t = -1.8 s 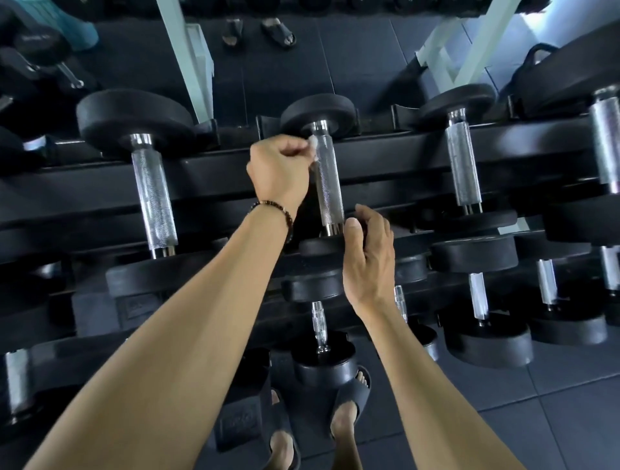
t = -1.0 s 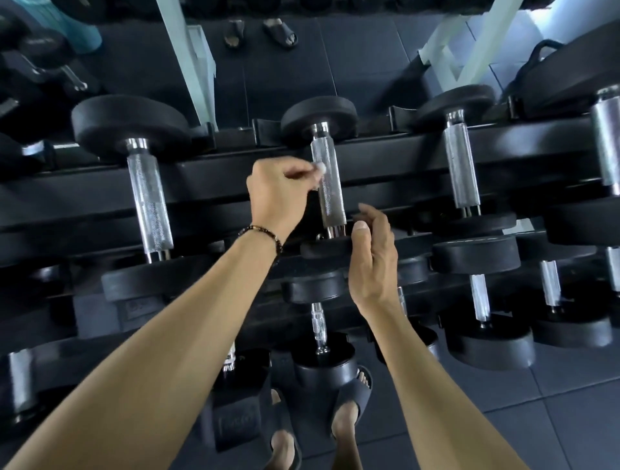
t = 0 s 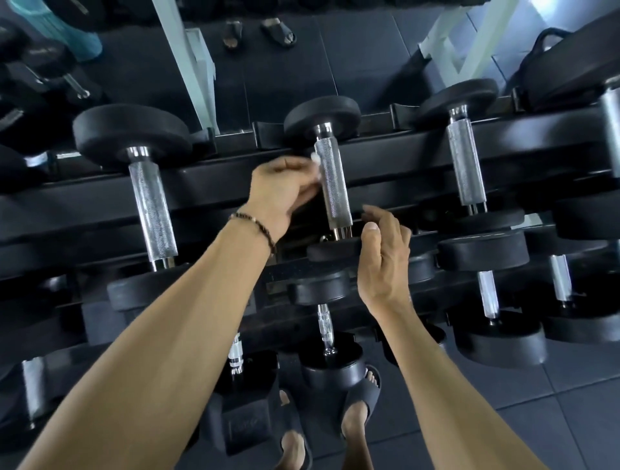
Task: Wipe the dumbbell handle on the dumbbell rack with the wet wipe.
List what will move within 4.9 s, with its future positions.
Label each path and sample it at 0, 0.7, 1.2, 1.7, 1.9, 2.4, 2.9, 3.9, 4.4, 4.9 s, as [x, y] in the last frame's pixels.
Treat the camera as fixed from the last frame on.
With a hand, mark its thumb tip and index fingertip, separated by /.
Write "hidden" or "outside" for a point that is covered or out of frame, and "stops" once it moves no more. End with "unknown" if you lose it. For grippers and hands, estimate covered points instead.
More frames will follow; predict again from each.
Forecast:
small white wet wipe: [316, 159] [328, 203] [318, 141] [325, 173] [334, 210] [327, 214] [255, 240] [141, 164] [144, 180] [150, 210]
left hand: [322, 173]/[318, 168] [329, 211]/[324, 207] [318, 156]/[318, 151] [327, 186]/[328, 179] [334, 219]/[332, 220] [321, 210]/[321, 210] [242, 231]/[248, 229] [153, 248]/[153, 231] [132, 256]/[147, 231] [132, 254]/[145, 231]
right hand: [378, 226]/[362, 208] [361, 218]/[369, 199] [369, 220]/[365, 199] [375, 222]/[368, 198] [378, 223]/[373, 197] [369, 224]/[362, 202] [258, 256]/[260, 234] [141, 168]/[143, 174] [151, 184]/[147, 179] [160, 213]/[152, 211]

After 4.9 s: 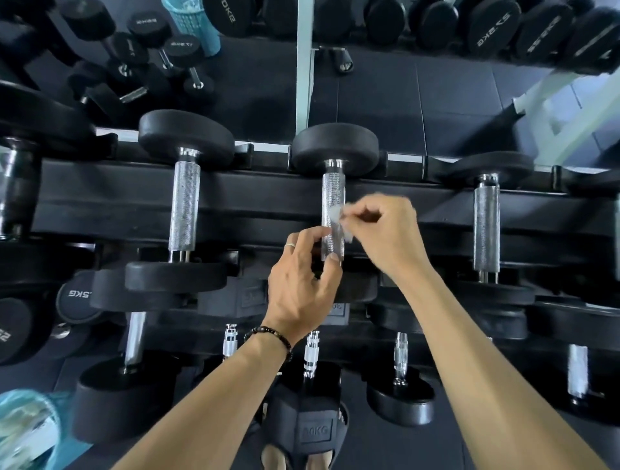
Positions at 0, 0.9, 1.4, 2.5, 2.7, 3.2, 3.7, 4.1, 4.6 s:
small white wet wipe: [338, 215] [346, 239] [337, 218] [339, 177] [339, 234] [338, 226] [339, 177] [313, 197] [312, 219]
left hand: [335, 253]/[331, 232] [362, 283]/[323, 241] [337, 279]/[306, 234] stops
right hand: [345, 219]/[341, 217] [345, 238]/[345, 237] [337, 222]/[331, 216] [338, 186]/[329, 176] [339, 242]/[325, 236] [342, 234]/[324, 227] [340, 191]/[323, 175] [337, 207]/[318, 193] [335, 216]/[317, 213]

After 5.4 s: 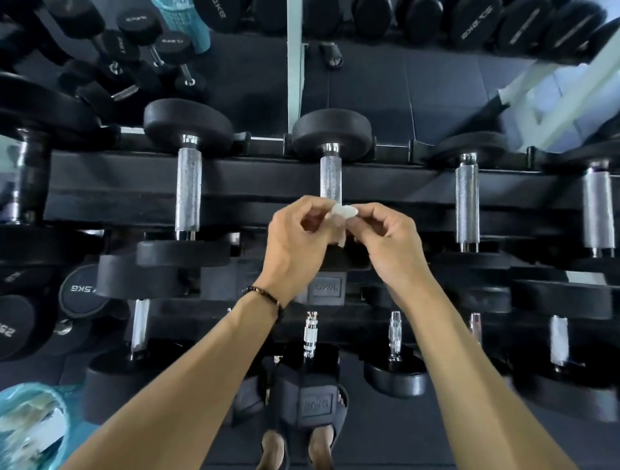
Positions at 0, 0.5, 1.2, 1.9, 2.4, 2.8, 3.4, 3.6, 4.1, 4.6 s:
small white wet wipe: [343, 213] [333, 154] [323, 197] [340, 175] [334, 192] [331, 204] [320, 222] [322, 185] [323, 179] [322, 222]
left hand: [340, 215]/[341, 209] [326, 158]/[329, 154] [318, 196]/[324, 194] [345, 171]/[338, 177] [334, 193]/[328, 195] [332, 212]/[326, 210] [327, 217]/[322, 217] [329, 190]/[320, 187] [329, 190]/[322, 184] [326, 224]/[321, 223]
right hand: [348, 217]/[340, 207] [353, 231]/[346, 216] [358, 234]/[342, 220] [359, 233]/[340, 223] [362, 235]/[346, 222] [365, 233]/[355, 220] [365, 238]/[353, 223] [366, 240]/[353, 224] [368, 240]/[353, 226] [372, 241]/[352, 232]

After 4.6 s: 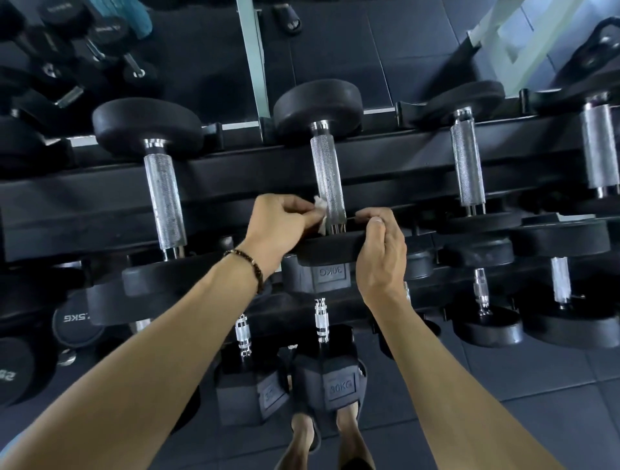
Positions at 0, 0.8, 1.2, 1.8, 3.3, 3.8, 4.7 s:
small white wet wipe: [321, 210] [316, 193] [313, 187] [341, 182] [310, 197] [278, 224] [146, 154]
left hand: [324, 212]/[319, 212] [310, 193]/[315, 184] [311, 192]/[320, 178] [314, 190]/[328, 178] [308, 202]/[317, 193] [271, 226]/[276, 215] [175, 256]/[146, 220]
right hand: [378, 223]/[354, 216] [377, 222]/[353, 220] [377, 221]/[352, 222] [377, 222]/[352, 221] [374, 219]/[350, 219] [278, 230]/[268, 207] [148, 155]/[146, 166]

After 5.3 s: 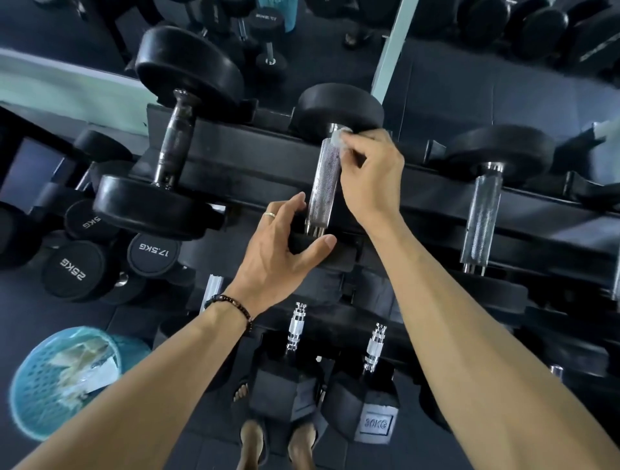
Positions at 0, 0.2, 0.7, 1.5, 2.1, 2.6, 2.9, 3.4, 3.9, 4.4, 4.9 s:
small white wet wipe: [339, 139] [329, 182] [320, 214] [317, 222] [330, 198] [324, 203] [309, 197] [327, 162] [340, 141] [333, 205] [331, 200]
left hand: [328, 235]/[299, 190] [332, 234]/[301, 191] [330, 237]/[298, 195] [334, 247]/[279, 198] [331, 244]/[279, 197] [330, 246]/[279, 197] [331, 246]/[280, 195] [330, 246]/[280, 196] [329, 245]/[280, 197] [331, 243]/[279, 196] [325, 240]/[276, 196]
right hand: [346, 152]/[333, 144] [336, 187]/[325, 189] [332, 213]/[321, 212] [326, 229]/[318, 227] [325, 198]/[328, 205] [329, 209]/[319, 203] [322, 194]/[312, 195] [332, 165]/[326, 162] [341, 145]/[336, 136] [329, 212]/[328, 213] [331, 206]/[332, 200]

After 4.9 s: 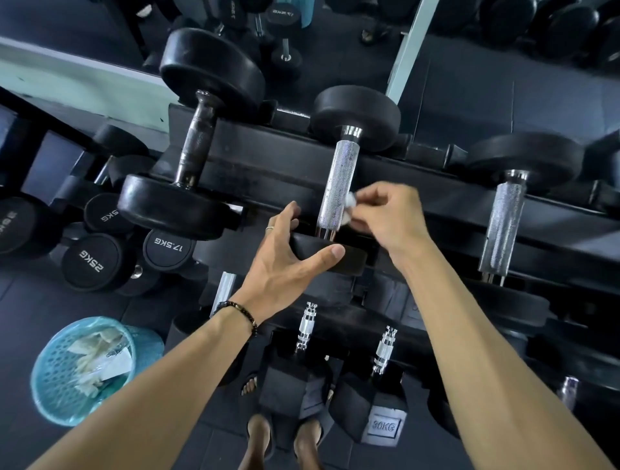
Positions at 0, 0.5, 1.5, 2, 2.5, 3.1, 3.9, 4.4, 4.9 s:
small white wet wipe: [349, 204] [363, 151] [343, 218] [350, 219] [348, 214] [345, 163] [343, 186] [334, 227] [339, 208]
left hand: [344, 245]/[294, 198] [341, 247]/[296, 198] [342, 244]/[294, 198] [344, 250]/[299, 201] [347, 215]/[349, 204] [343, 170]/[345, 162] [346, 188]/[339, 192] [327, 230]/[326, 228] [340, 214]/[333, 210]
right hand: [348, 210]/[350, 204] [357, 162]/[360, 146] [342, 230]/[336, 218] [358, 221]/[348, 212] [362, 212]/[364, 206] [373, 234]/[356, 220] [376, 237]/[358, 224] [374, 240]/[359, 227] [333, 225]/[356, 225]

